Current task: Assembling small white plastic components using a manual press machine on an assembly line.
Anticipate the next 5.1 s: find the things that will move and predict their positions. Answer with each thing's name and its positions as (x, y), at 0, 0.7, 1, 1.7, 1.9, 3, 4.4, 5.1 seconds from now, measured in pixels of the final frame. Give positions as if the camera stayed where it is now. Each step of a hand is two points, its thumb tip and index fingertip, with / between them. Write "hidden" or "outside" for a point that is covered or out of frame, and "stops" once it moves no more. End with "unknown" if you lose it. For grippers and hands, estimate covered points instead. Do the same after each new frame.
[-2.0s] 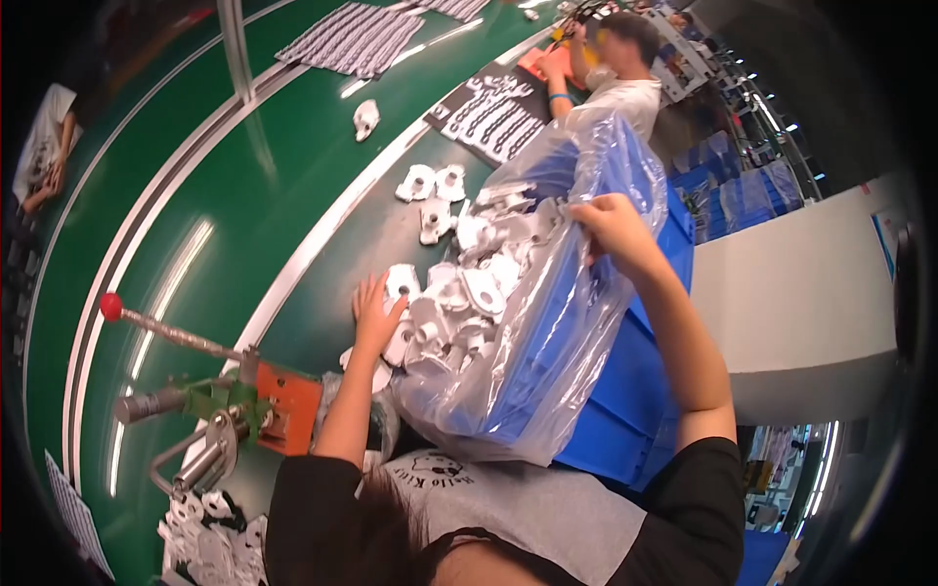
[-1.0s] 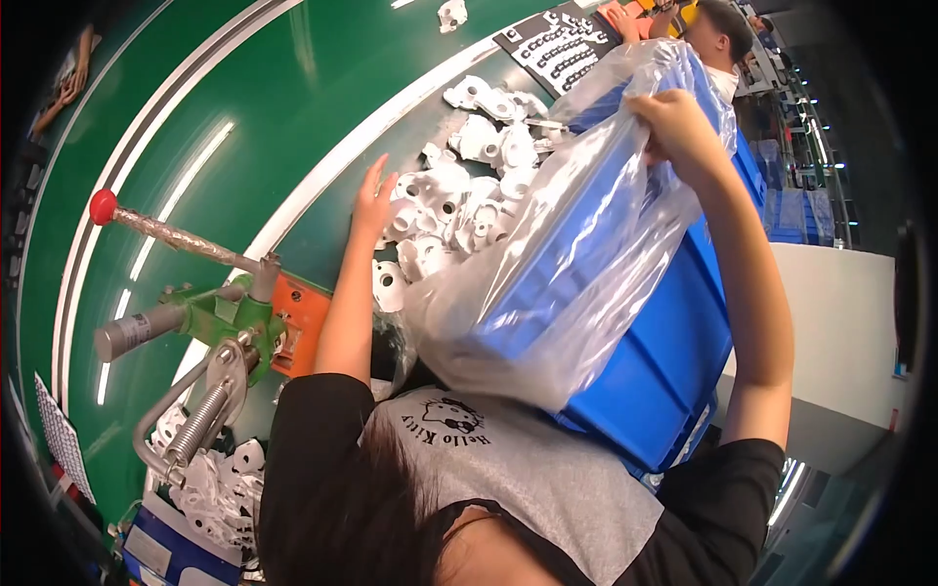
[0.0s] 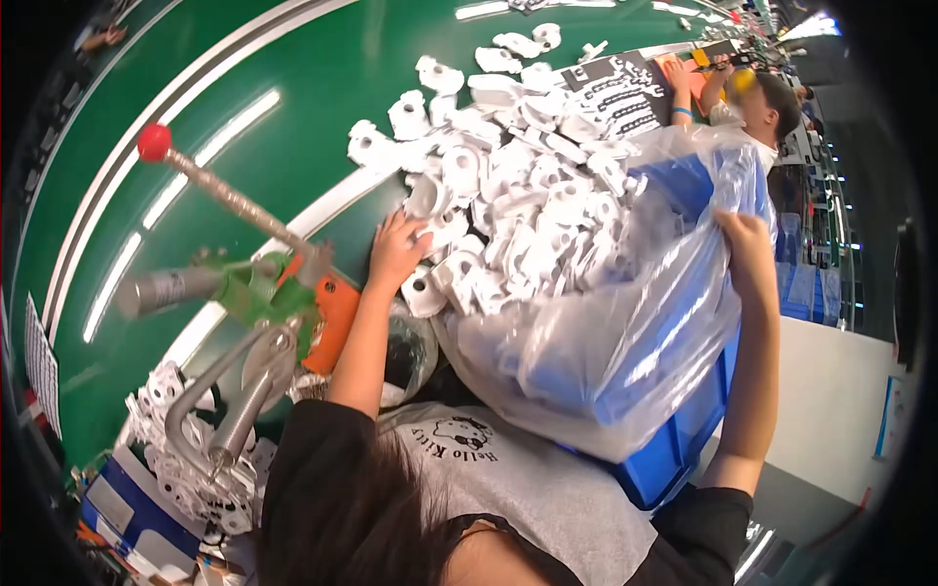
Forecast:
white plastic housing piece: hidden hidden hidden hidden hidden (457, 70) (452, 110) (457, 140)
left hand: (428, 235)/(418, 223) (390, 97)/(360, 81) (430, 149)/(418, 140) (513, 56)/(510, 35) (527, 53)/(526, 33) (531, 116)/(520, 116) (457, 100)/(453, 95) (436, 150)/(421, 126)
right hand: (720, 208)/(714, 228) (720, 276)/(722, 293) (718, 310)/(715, 316) (673, 385)/(673, 384) stops

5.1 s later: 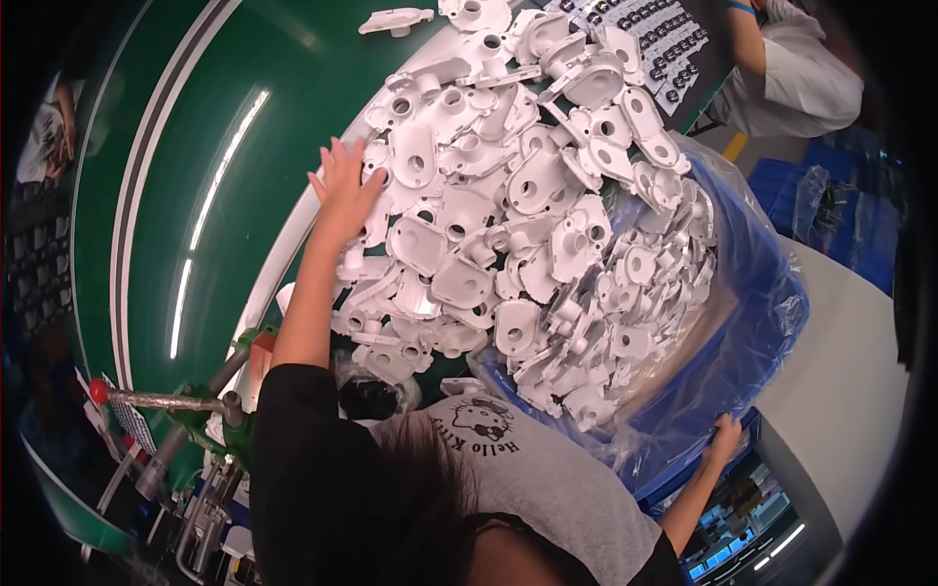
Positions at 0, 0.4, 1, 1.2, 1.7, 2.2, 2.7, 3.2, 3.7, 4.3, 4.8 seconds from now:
blue crate with clear plastic liner: (660, 315) (666, 315) (668, 319) (664, 319) (660, 322) (654, 348) (643, 410) (643, 408) (640, 389) (648, 401) (649, 401)
left hand: (382, 171)/(356, 140) outside (489, 65)/(464, 77) (470, 64)/(449, 43) (503, 382)/(481, 382) (500, 351)/(502, 351) (473, 367)/(479, 370) (517, 396)/(558, 374) (462, 315)/(474, 289) (540, 432)/(598, 392) (559, 396)/(573, 380)
right hand: (721, 417)/(724, 415) (719, 416)/(722, 411) (723, 417)/(725, 415) (724, 413)/(726, 413) (722, 410)/(723, 414) (739, 407)/(736, 411) (734, 457)/(730, 458) (729, 461)/(726, 463) (728, 457)/(726, 457) (726, 459)/(721, 463) (724, 461)/(721, 465)

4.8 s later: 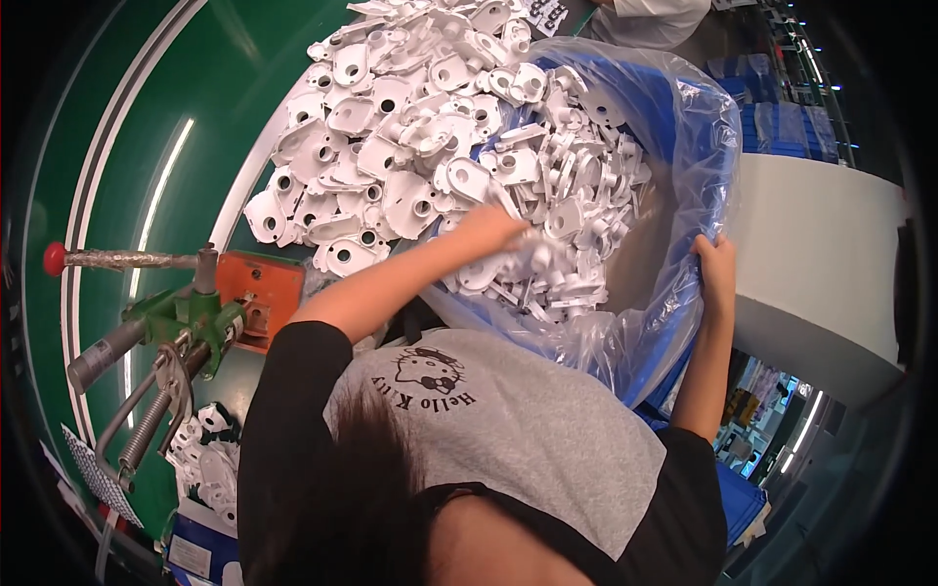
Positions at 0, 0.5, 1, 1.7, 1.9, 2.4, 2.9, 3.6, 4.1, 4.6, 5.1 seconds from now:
blue crate with clear plastic liner: (594, 212) (584, 216) (579, 213) (597, 203) (599, 189) (587, 188) (589, 199) (595, 215) (588, 184) (560, 183) (552, 173)
left hand: (514, 248)/(521, 230) (372, 136)/(360, 98) (418, 266)/(398, 255) (433, 266)/(434, 275) (437, 265)/(437, 272) (443, 242)/(445, 247) (472, 242)/(463, 244) (508, 229)/(491, 229) (475, 205)/(464, 206) (449, 236)/(431, 245) (478, 169)/(454, 160)
right hand: (696, 239)/(696, 245) (696, 237)/(695, 242) (695, 238)/(694, 243) (683, 249)/(682, 244) (675, 256)/(674, 249) (635, 220)/(633, 223) (642, 249)/(639, 248) (638, 288)/(638, 288) (619, 239)/(618, 240) (603, 247)/(602, 247) (621, 161)/(632, 150)

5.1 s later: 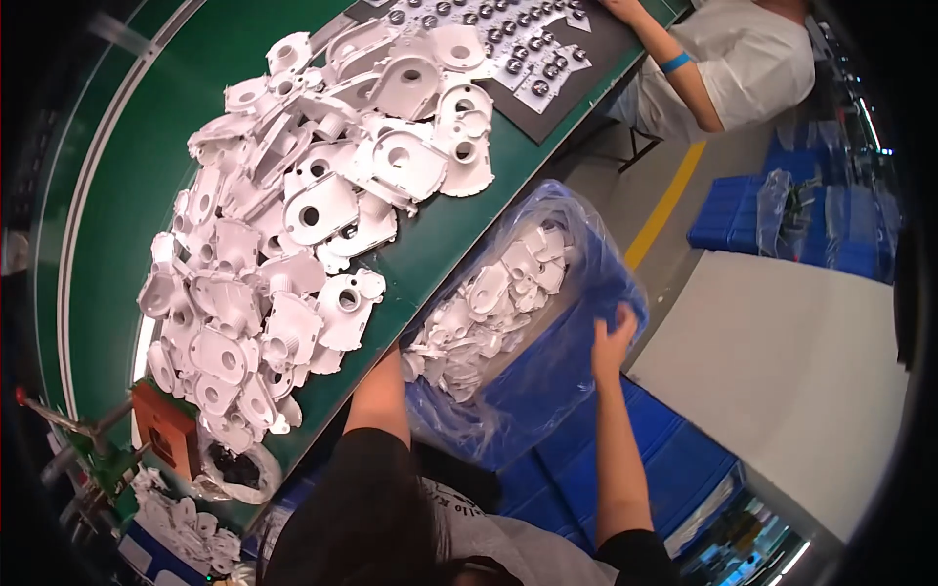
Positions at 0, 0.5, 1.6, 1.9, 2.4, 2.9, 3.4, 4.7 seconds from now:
blue crate with clear plastic liner: (520, 322) (520, 322) (520, 322) (520, 322) (520, 322) (520, 322) (520, 322) (482, 367)
handful of white plastic parts: hidden hidden (208, 102) (267, 93) (274, 110) (162, 198) hidden hidden
white plastic housing piece: (289, 53) (289, 53) (289, 53) (289, 53) (275, 39) (197, 130) hidden hidden
left hand: (417, 299)/(395, 280) (473, 350)/(454, 319) (181, 170)/(185, 154) (289, 85)/(267, 57) (258, 104)/(262, 90) (159, 198)/(157, 166) (175, 281)/(169, 252) (369, 536)/(371, 532)
right hand: (599, 320)/(620, 305) (414, 58)/(446, 43) (349, 19)/outside (280, 53)/(308, 17) (266, 80)/(286, 46) (226, 167)/(214, 113) (378, 273)/(379, 205) (398, 388)/(410, 362)

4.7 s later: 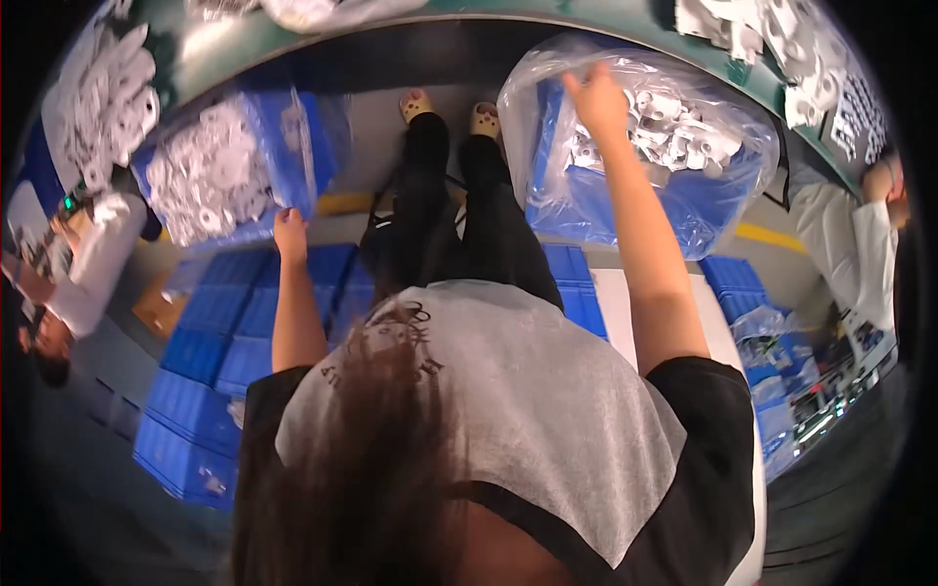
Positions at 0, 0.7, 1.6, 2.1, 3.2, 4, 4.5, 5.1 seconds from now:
blue crate with clear plastic liner: (645, 146) (632, 140) hidden hidden (646, 126) stops
white plastic housing piece: hidden hidden outside outside (416, 1) hidden hidden hidden
black round stool: (381, 242) (381, 242) hidden hidden hidden (343, 264) (356, 281) (366, 215)
left hand: (301, 207)/(304, 203) (303, 204)/(294, 199) (275, 169)/(259, 171) (267, 172)/(253, 174) (276, 150)/(261, 155) (384, 242)/(378, 235) (404, 247)/(403, 246) (430, 161)/(434, 162)
right hand: (564, 80)/(592, 78) (556, 105)/(576, 97) (505, 14)/(507, 5) (501, 10)/(500, 2) (415, 28)/(420, 13) unknown

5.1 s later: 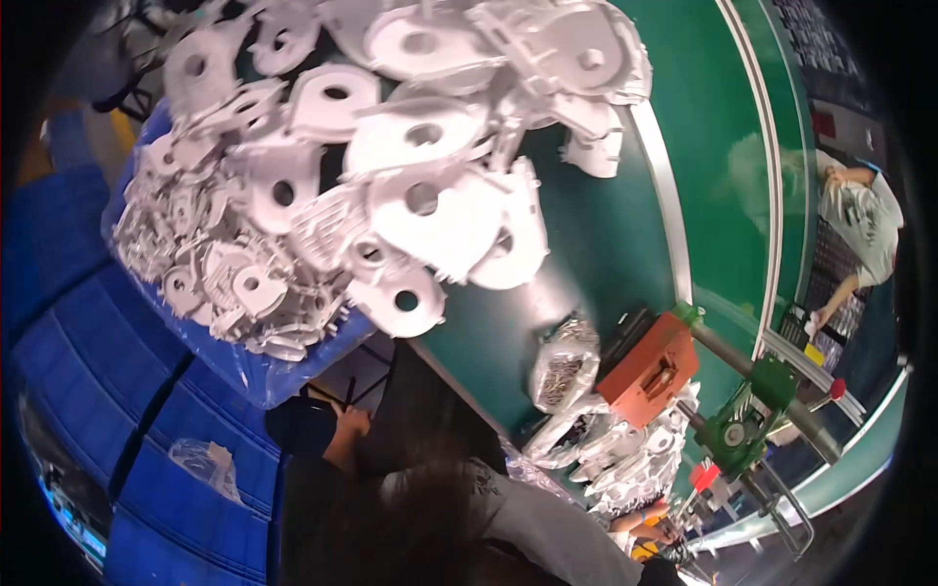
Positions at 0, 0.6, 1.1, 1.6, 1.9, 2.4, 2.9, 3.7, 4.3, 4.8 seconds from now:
black round stool: (303, 425) (329, 386) hidden hidden hidden hidden hidden hidden hidden hidden
white plastic base plate with hole: hidden hidden hidden hidden hidden (436, 96) (332, 45) (582, 447) (587, 472) (592, 466)
white plastic cover with tube socket: hidden hidden hidden hidden hidden (672, 456) (694, 466) (596, 471) (593, 476) (602, 468)
left hand: (371, 418)/(367, 414) (441, 359)/(441, 351) (432, 388)/(425, 381) (450, 243)/(470, 191) (397, 159)/(437, 114) (418, 106)/(430, 61) (378, 60)/(423, 19) (593, 458)/(612, 430) (590, 467)/(609, 453) (580, 465)/(592, 446)
right hand: (555, 476)/(556, 476) (538, 463)/(536, 467) (490, 452)/(485, 457) (606, 495)/(605, 491) (629, 488)/(627, 483) (665, 449)/(676, 455) (675, 469)/(682, 470) (559, 478)/(584, 477) (555, 477)/(588, 488) (584, 469)/(616, 478)

